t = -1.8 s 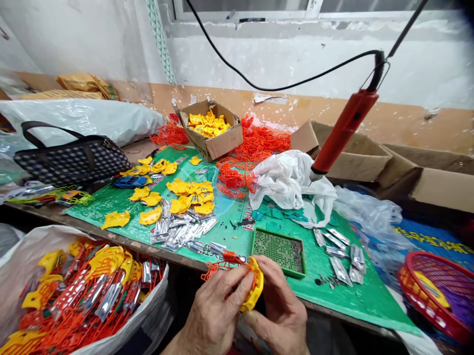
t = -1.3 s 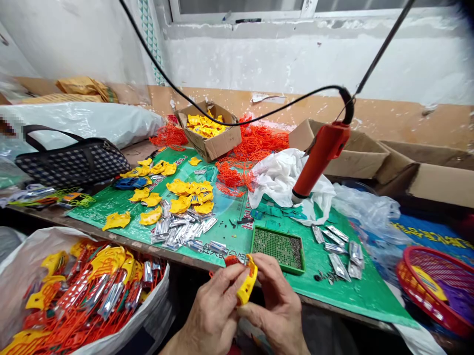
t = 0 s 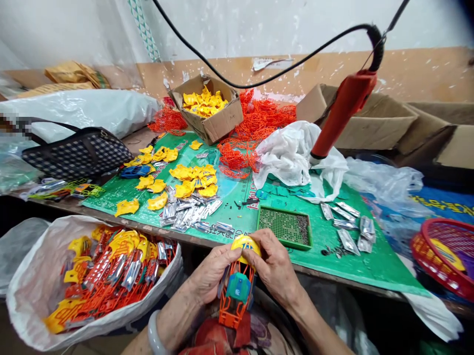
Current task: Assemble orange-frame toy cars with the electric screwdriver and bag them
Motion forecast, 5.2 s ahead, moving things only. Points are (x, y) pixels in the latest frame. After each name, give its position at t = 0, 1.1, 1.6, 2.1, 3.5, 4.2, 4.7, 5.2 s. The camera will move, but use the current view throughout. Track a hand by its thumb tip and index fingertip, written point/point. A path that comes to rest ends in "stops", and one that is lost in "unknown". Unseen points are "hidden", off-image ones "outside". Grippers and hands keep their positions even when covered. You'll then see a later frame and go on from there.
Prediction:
red electric screwdriver: (342, 113) (326, 114) (357, 104) (316, 168) (306, 181) (292, 198) (295, 201) (299, 204)
orange-frame toy car with yellow hood: (238, 282) (243, 293) stops
left hand: (244, 252)/(248, 248) (249, 259)/(255, 266) stops
right hand: (246, 248)/(245, 242) (297, 149)/(300, 131) (311, 141)/(341, 126) (277, 194)/(285, 193) (271, 204)/(277, 203) (255, 227)/(268, 197) (251, 232)/(257, 229) (250, 236)/(253, 229)

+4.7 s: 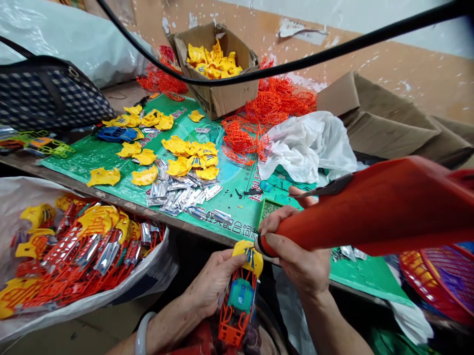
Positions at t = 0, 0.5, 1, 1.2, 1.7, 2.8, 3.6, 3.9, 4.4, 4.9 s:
red electric screwdriver: (364, 212) (367, 217) (367, 219) (366, 216) (364, 216) (374, 189) (360, 187) (354, 187) (385, 220) (372, 225)
orange-frame toy car with yellow hood: (240, 294) (240, 293) (240, 294) (241, 294) (241, 293) (243, 280) (242, 275) stops
left hand: (252, 256)/(256, 264) (252, 255)/(256, 262) (252, 255)/(256, 262) (253, 256)/(256, 264) (253, 256)/(256, 263) (248, 249)/(250, 257) stops
right hand: (267, 233)/(274, 230) (263, 237)/(269, 229) (263, 238)/(267, 230) (265, 235)/(270, 234) (264, 236)/(267, 235) (297, 203)/(303, 203) (290, 203)/(295, 203) (287, 203)/(294, 204) (288, 232)/(315, 196) (274, 236)/(288, 218)

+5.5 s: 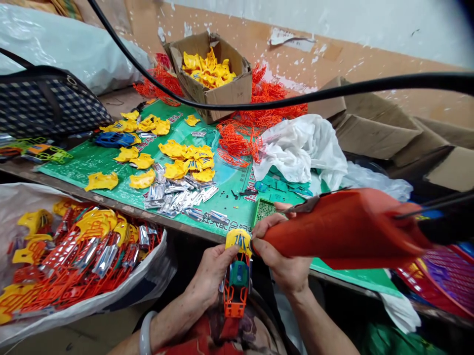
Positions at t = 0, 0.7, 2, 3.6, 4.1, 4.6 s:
red electric screwdriver: (339, 231) (367, 193) (347, 194) (297, 213) (316, 239) (146, 208)
orange-frame toy car with yellow hood: (237, 273) (240, 273) (239, 271) (238, 274) (234, 282) (137, 237)
left hand: (243, 244)/(242, 256) (239, 249)/(239, 254) (241, 245)/(240, 256) (240, 246)/(240, 258) (238, 256)/(240, 256) (135, 248)/(146, 235)
right hand: (255, 239)/(261, 234) (290, 205)/(295, 206) (281, 207)/(289, 208) (238, 231)/(243, 230) (266, 239)/(276, 218) (128, 234)/(144, 218)

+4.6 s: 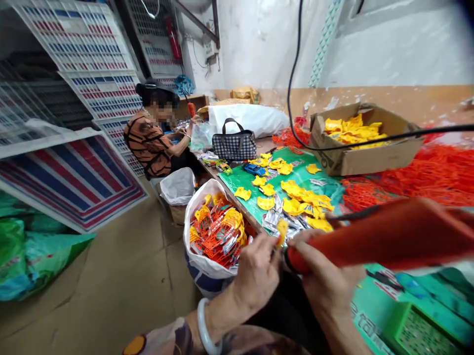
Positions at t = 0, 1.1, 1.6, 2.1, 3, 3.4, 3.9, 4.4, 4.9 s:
red electric screwdriver: (374, 240) hidden outside hidden hidden hidden hidden hidden hidden
orange-frame toy car with yellow hood: (278, 242) (224, 220) hidden hidden hidden hidden hidden hidden hidden
orange lattice toy car frame: hidden hidden hidden (373, 200) (340, 256) (336, 265) (339, 303) outside (364, 344)
teal plastic toy car roof: hidden hidden hidden hidden hidden (360, 273) (370, 314) (374, 344) outside
left hand: (278, 248)/(282, 244) (232, 231)/(229, 220) (290, 225)/(288, 216) (379, 227)/(378, 217) (343, 256)/(342, 246) (346, 284)/(354, 281) (344, 310)/(353, 309) (357, 336)/(373, 341) (365, 322)/(377, 326)

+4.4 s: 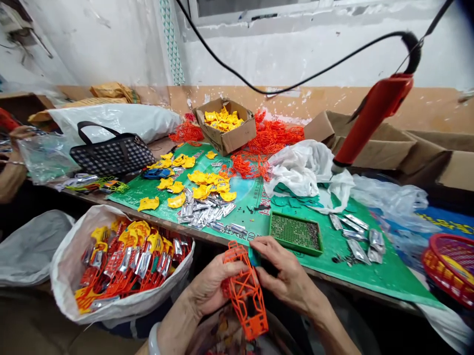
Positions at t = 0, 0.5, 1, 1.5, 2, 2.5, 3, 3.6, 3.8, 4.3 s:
orange lattice toy car frame: (244, 291) (251, 261) (250, 261) (247, 262) (248, 256) (255, 258) (259, 256) (259, 255) (258, 264) (271, 267)
teal plastic toy car roof: (253, 256) (264, 263) (259, 261) (255, 263) (256, 258) (261, 259) (263, 260) (263, 262) (260, 265) (272, 265)
left hand: (241, 260)/(251, 255) (249, 247)/(256, 243) (250, 249)/(254, 245) (248, 255)/(252, 246) (251, 253)/(250, 244) (255, 249)/(258, 244) (268, 263)/(266, 247) (264, 266)/(263, 249) (266, 264)/(264, 250) (276, 267)/(275, 256)
right hand: (261, 266)/(248, 246) (268, 273)/(267, 245) (265, 272)/(258, 247) (260, 274)/(257, 249) (254, 268)/(256, 248) (259, 268)/(263, 252) (263, 268)/(267, 255) (263, 273)/(263, 260) (294, 262)/(293, 239) unknown

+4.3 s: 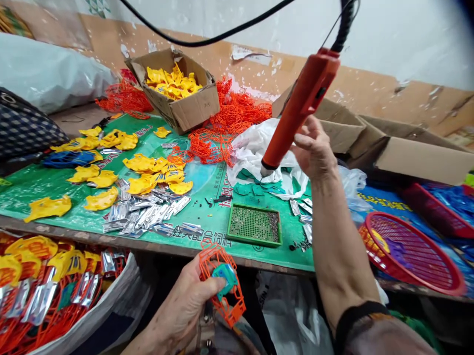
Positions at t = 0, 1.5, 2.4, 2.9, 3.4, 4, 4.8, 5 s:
red electric screwdriver: hidden (323, 183) (320, 192) (284, 237) (285, 233) hidden (318, 189) (318, 188)
orange lattice toy car frame: (221, 284) (235, 277) (236, 279) (236, 277) (235, 277) (233, 276) (232, 273) (232, 272)
teal plastic toy car roof: (224, 278) (237, 271) (238, 273) (238, 273) (238, 273) (236, 272) (235, 268) (234, 267)
left hand: (228, 280)/(229, 265) (241, 271)/(241, 258) (241, 275)/(240, 257) (242, 279)/(241, 258) (241, 279)/(240, 259) (242, 280)/(240, 264) (240, 270)/(242, 257) (240, 269)/(241, 258)

